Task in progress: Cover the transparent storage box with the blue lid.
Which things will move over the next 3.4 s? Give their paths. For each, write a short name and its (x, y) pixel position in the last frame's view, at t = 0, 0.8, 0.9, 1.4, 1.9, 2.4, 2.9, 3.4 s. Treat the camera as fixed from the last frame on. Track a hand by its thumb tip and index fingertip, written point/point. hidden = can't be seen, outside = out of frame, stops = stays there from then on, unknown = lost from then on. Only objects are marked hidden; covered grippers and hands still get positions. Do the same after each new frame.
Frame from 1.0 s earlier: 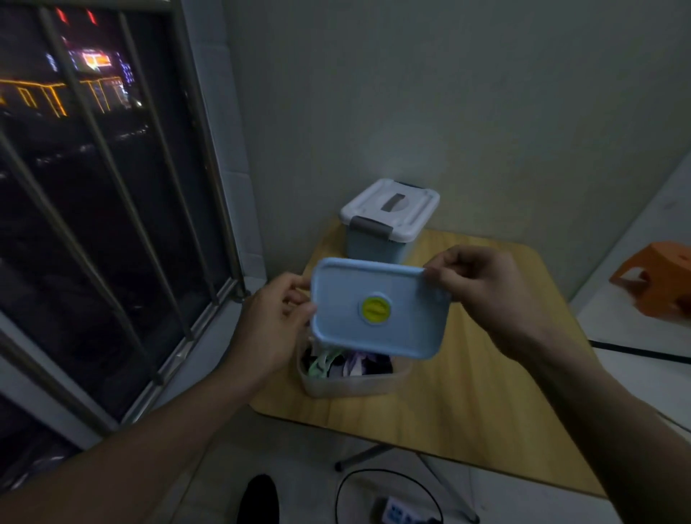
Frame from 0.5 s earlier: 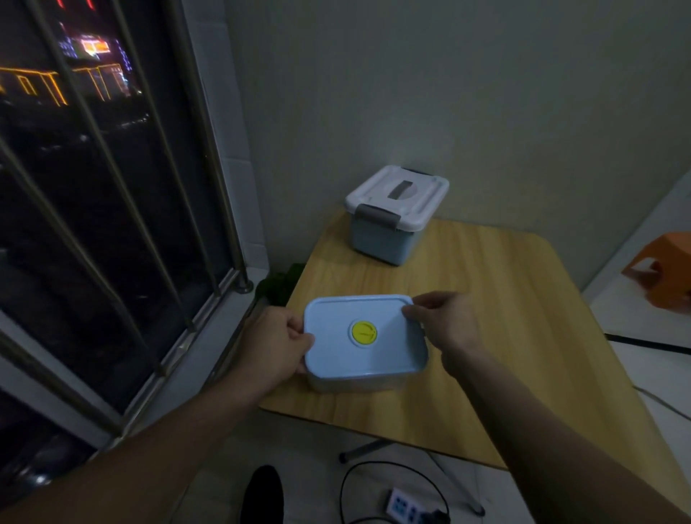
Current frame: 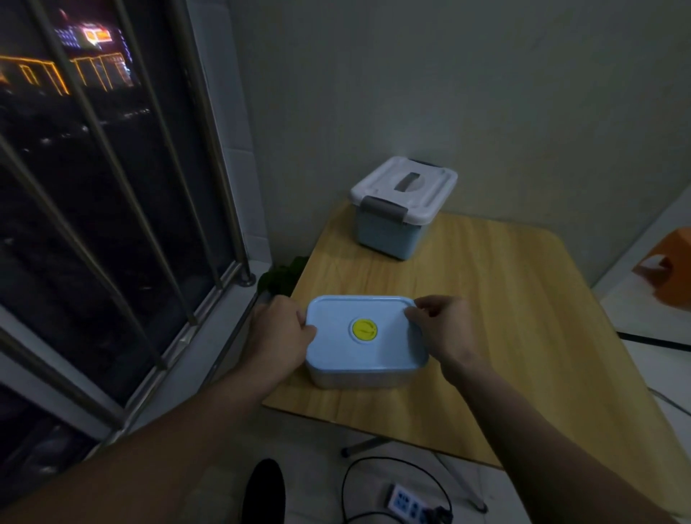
blue lid with yellow round valve: (365, 332) (400, 342) (400, 343) (401, 341) (402, 343) (402, 342) (405, 339) (407, 339)
transparent storage box: (363, 371) (405, 380) (406, 380) (408, 377) (408, 378) (407, 376) (411, 371) (412, 372)
left hand: (311, 326)/(304, 341) (353, 298)/(351, 314) (353, 297)/(353, 314) (357, 294)/(358, 308) (358, 294)/(359, 310) (358, 293)/(358, 310) (361, 287)/(361, 302) (365, 289)/(361, 302)
right hand: (409, 307)/(412, 302) (451, 310)/(444, 321) (452, 310)/(445, 321) (445, 304)/(440, 314) (447, 305)/(444, 320) (448, 304)/(448, 323) (451, 303)/(451, 321) (456, 300)/(459, 313)

